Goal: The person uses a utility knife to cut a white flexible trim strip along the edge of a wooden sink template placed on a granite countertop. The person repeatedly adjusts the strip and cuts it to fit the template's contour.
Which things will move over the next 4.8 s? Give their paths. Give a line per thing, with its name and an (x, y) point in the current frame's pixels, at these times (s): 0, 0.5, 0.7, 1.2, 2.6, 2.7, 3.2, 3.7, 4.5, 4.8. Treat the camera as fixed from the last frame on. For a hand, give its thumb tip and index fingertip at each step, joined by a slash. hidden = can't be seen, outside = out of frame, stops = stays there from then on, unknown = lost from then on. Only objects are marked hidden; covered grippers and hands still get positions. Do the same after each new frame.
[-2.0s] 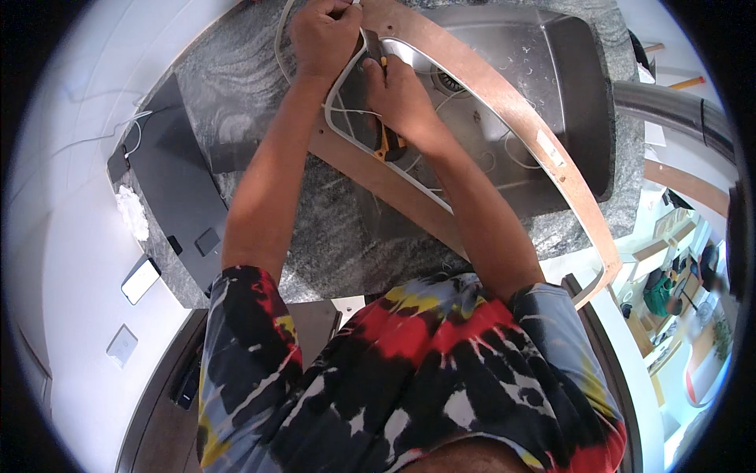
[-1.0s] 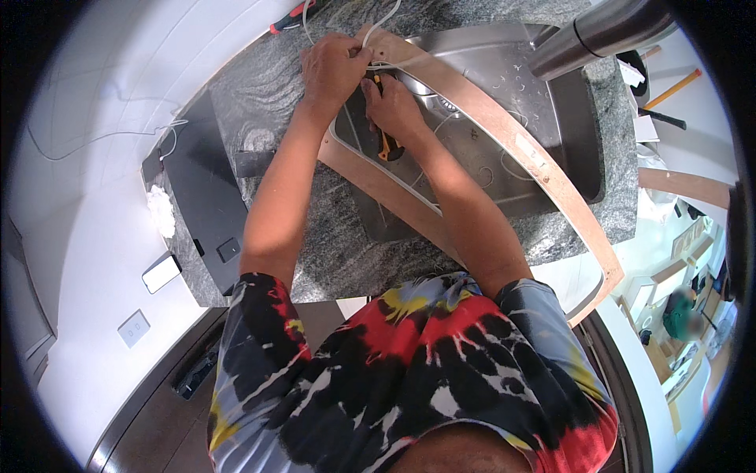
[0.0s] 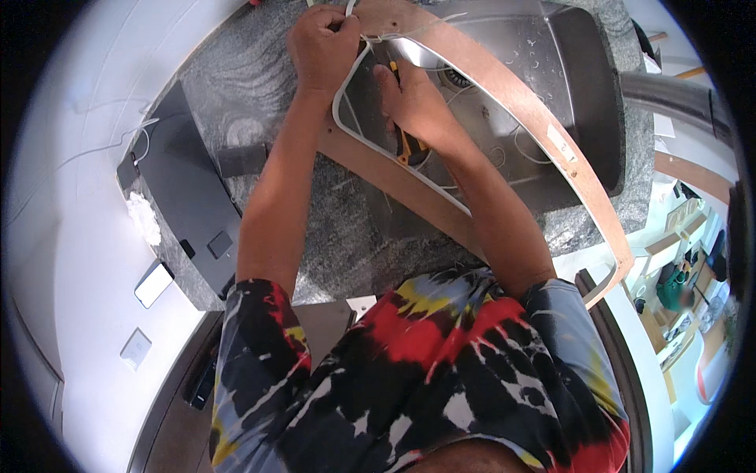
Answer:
yellow and black utility knife: (399, 109) (395, 102) (396, 97) (397, 94) (379, 97) (377, 92) (378, 90) (381, 89) (397, 102) (397, 107)
white flexible trim strip: (358, 33) (357, 30) (357, 30) (358, 30) (348, 30) (340, 26) (338, 13) (335, 18) (344, 20) (347, 30)
left hand: (347, 17)/(341, 16) (345, 13)/(338, 14) (344, 14)/(338, 14) (297, 50)/(288, 47) (350, 34)/(337, 31) (340, 27)/(331, 27) (354, 14)/(336, 19) (343, 17)/(334, 17) stops
right hand: (375, 72)/(385, 89) (364, 57)/(375, 75) (366, 54)/(376, 77) (368, 54)/(374, 75) (356, 61)/(359, 76) (355, 57)/(358, 68) (356, 57)/(361, 73) (365, 53)/(373, 60) (373, 66)/(381, 85) (373, 65)/(385, 86)

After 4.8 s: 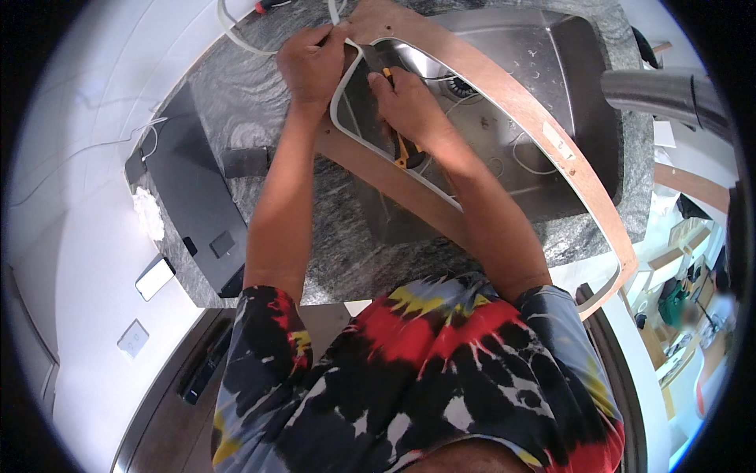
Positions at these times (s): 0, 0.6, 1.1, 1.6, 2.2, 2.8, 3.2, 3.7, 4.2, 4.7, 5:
white flexible trim strip: (347, 40) (348, 38) (340, 41) (345, 41) (325, 39) (334, 43) (335, 42) (334, 47) (330, 50) (317, 44) (323, 46)
left hand: (346, 27)/(337, 33) (345, 26)/(334, 30) (338, 27)/(327, 29) (334, 24)/(325, 31) (294, 95)/(284, 109) (353, 51)/(337, 57) (342, 45)/(333, 48) (337, 47)/(333, 49) (332, 49)/(329, 50) (318, 49)/(313, 47) (331, 52)/(323, 50)
right hand: (371, 75)/(383, 96) (363, 66)/(378, 84) (372, 77)/(384, 96) (362, 75)/(377, 92) (361, 71)/(373, 93) (354, 78)/(364, 91) (373, 73)/(381, 89) (367, 85)/(380, 104) (363, 88)/(381, 106) (355, 81)/(369, 102) (357, 84)/(373, 102)

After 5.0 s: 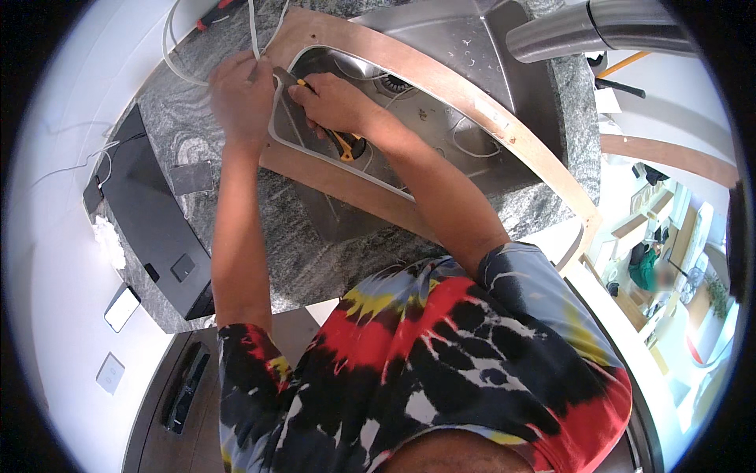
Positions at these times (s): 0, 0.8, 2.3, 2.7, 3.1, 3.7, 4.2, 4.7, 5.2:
yellow and black utility knife: (325, 117) (325, 122) (317, 130) (316, 125) (331, 121) (353, 118) (342, 130) (330, 127) (345, 128)
white flexible trim strip: (257, 57) (257, 76) (244, 82) (248, 85) (267, 69) (257, 77) (253, 82) (249, 88) (244, 89)
left hand: (265, 62)/(258, 60) (270, 78)/(259, 88) (247, 78)/(241, 84) (255, 114)/(248, 120) (287, 71)/(268, 81) (270, 73)/(264, 72) (260, 80)/(258, 80) (252, 85)/(251, 90) (248, 87)/(248, 91)
right hand: (290, 90)/(308, 106) (290, 94)/(307, 109) (279, 110)/(303, 123) (280, 104)/(298, 119) (294, 92)/(310, 105) (309, 93)/(327, 103) (305, 105)/(326, 111) (289, 104)/(311, 112) (305, 108)/(324, 114)

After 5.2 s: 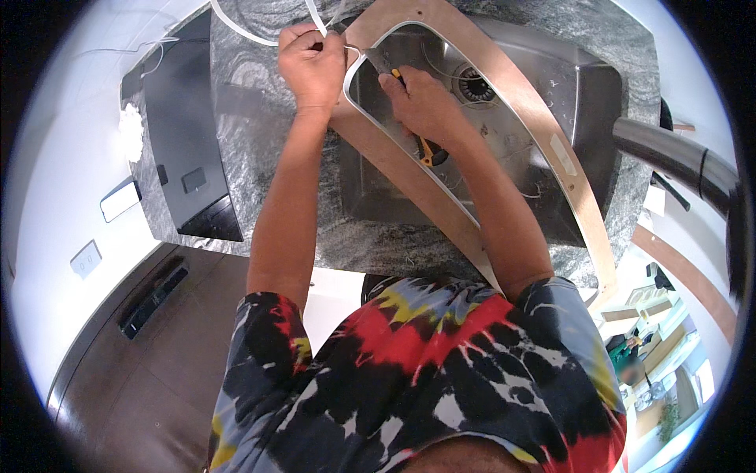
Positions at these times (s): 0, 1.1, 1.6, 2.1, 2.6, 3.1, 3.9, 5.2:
yellow and black utility knife: (411, 114) (399, 104) (397, 105) (402, 111) (401, 116) (401, 115) (396, 104) (405, 119)
white flexible trim strip: (327, 35) (332, 35) (339, 40) (332, 41) (327, 41) (328, 43) (323, 45) (339, 57)
left hand: (333, 35)/(331, 39) (323, 62)/(298, 64) (354, 42)/(337, 48) (342, 41)/(340, 42) (337, 41)/(333, 39) (335, 42)/(330, 46) (331, 48)/(320, 48) (360, 53)/(337, 72)
right hand: (382, 78)/(396, 91) (362, 71)/(379, 95) (360, 73)/(379, 95) (375, 77)/(389, 88) (370, 83)/(385, 90) (366, 83)/(382, 97) (358, 75)/(376, 94) (372, 87)/(389, 106)

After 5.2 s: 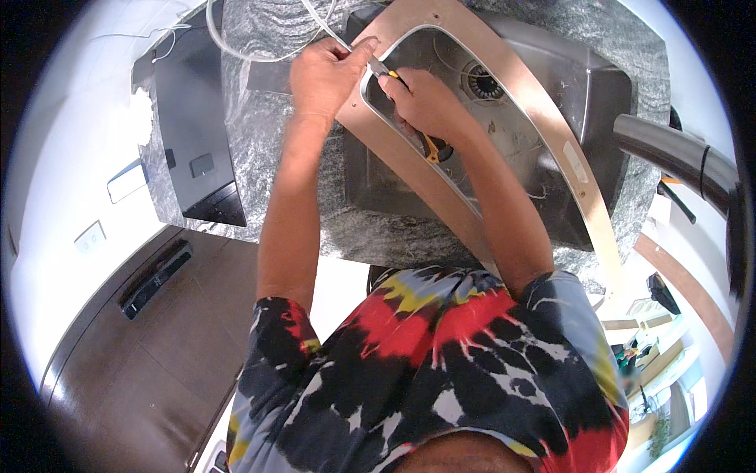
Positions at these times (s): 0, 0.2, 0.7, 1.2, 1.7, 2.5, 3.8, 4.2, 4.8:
yellow and black utility knife: (411, 111) (410, 110) (417, 118) (418, 120) (412, 113) (410, 111) (430, 98) (418, 121) (419, 122)
white flexible trim strip: (348, 47) (344, 50) (333, 53) (334, 56) (332, 55) (332, 55) (331, 64) (324, 61) (320, 64)
left hand: (370, 44)/(346, 62) (364, 48)/(349, 66) (344, 52)/(339, 67) (345, 54)/(338, 71) (344, 53)/(339, 70) (366, 58)/(351, 75) (342, 63)/(336, 59) (335, 61)/(331, 65) (328, 65)/(327, 73)
right hand: (380, 78)/(397, 97) (378, 79)/(393, 99) (387, 84)/(403, 93) (385, 87)/(404, 97) (370, 84)/(392, 102) (368, 82)/(387, 102) (387, 75)/(403, 89) (383, 93)/(399, 110) (378, 97)/(395, 115)

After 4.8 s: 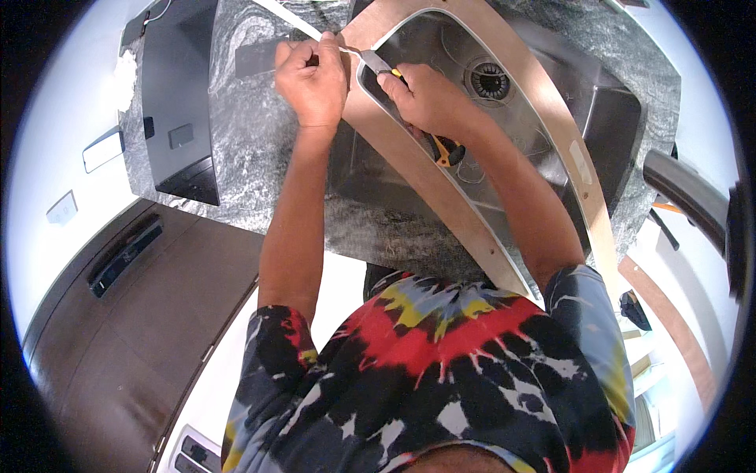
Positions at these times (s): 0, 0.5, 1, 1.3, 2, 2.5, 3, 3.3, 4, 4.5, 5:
yellow and black utility knife: (418, 111) (407, 104) (408, 107) (410, 95) (413, 109) (413, 108) (404, 105) (403, 102) (399, 104) (413, 105) (410, 106)
white flexible trim strip: (320, 37) (319, 32) (330, 43) (318, 47) (306, 51) (305, 56) (299, 56) (300, 80) (297, 65) (294, 63) (291, 71)
left hand: (328, 38)/(326, 47) (328, 33)/(322, 45) (355, 39)/(332, 59) (336, 44)/(328, 61) (317, 48)/(311, 64) (311, 57)/(309, 69) (312, 51)/(308, 69) (330, 71)/(306, 88) (311, 58)/(317, 77) (304, 59)/(312, 79) (296, 66)/(307, 85)
right hand: (378, 79)/(392, 100) (365, 72)/(386, 94) (368, 73)/(386, 97) (375, 64)/(391, 87) (375, 77)/(391, 91) (370, 80)/(387, 103) (353, 77)/(380, 97) (353, 75)/(380, 97) (361, 70)/(380, 84) (370, 80)/(389, 93) (357, 85)/(387, 101)

